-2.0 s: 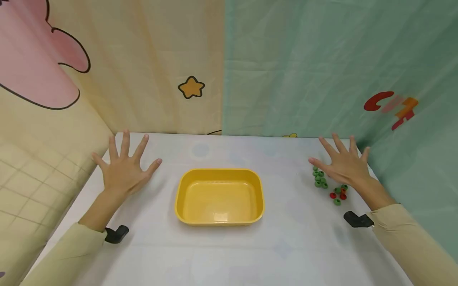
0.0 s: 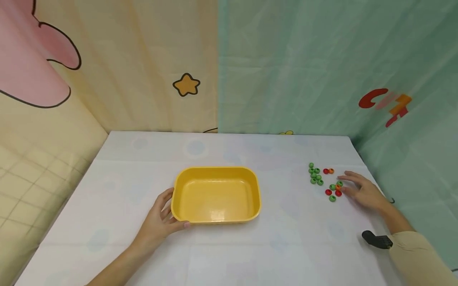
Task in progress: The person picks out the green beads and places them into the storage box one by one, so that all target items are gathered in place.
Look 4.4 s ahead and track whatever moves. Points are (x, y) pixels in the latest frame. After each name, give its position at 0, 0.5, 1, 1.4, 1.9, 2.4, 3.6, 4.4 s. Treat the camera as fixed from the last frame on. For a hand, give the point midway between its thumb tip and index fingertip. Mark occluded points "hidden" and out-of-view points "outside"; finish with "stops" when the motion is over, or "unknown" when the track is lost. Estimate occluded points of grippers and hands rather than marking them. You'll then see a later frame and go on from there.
green bead: (340, 184) (341, 183) (339, 172) (322, 169) (305, 165) (285, 162) (249, 162) (223, 166)
right hand: (339, 183) (340, 184) (337, 175) (321, 171) (303, 166) (283, 164) (246, 166) (220, 168)

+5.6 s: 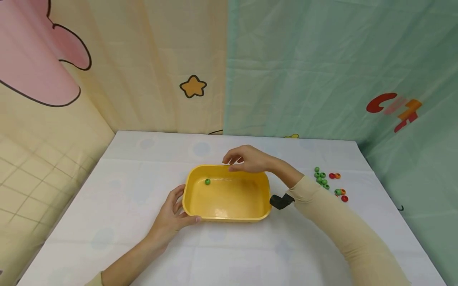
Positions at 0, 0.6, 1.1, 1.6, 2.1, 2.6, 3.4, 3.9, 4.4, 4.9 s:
right hand: (225, 168) (242, 168) (258, 168) (277, 169) (295, 171) (313, 176) (340, 196) (344, 205) (339, 206) (340, 204)

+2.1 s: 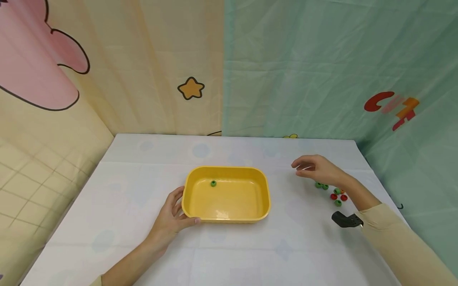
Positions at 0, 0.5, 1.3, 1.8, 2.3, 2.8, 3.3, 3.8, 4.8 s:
green bead: (338, 203) (338, 203) (338, 203) (338, 203) (338, 203) (340, 200) (331, 189) (312, 180) (290, 172)
right hand: (293, 171) (311, 176) (339, 195) (344, 204) (338, 206) (339, 203) (330, 192) (312, 184) (288, 175)

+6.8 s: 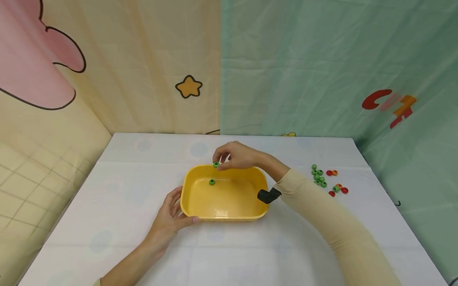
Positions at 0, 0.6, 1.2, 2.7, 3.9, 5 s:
green bead: (216, 165) (203, 183) stops
right hand: (214, 169) (203, 169) (218, 166) (258, 165) (305, 169) (336, 188)

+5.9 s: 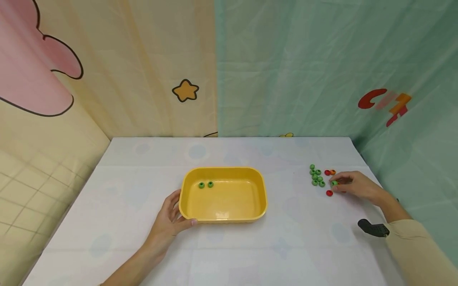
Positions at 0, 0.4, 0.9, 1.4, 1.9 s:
green bead: (334, 183) (333, 178) (321, 174) (307, 171) (295, 168)
right hand: (331, 187) (330, 181) (317, 178) (305, 175) (291, 171)

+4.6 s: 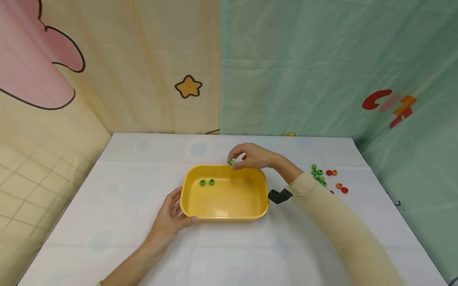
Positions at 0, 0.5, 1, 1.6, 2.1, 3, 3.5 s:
green bead: (232, 162) (221, 165) (217, 179) stops
right hand: (228, 167) (217, 170) (218, 171) (234, 168) (247, 167) (279, 165) (296, 166)

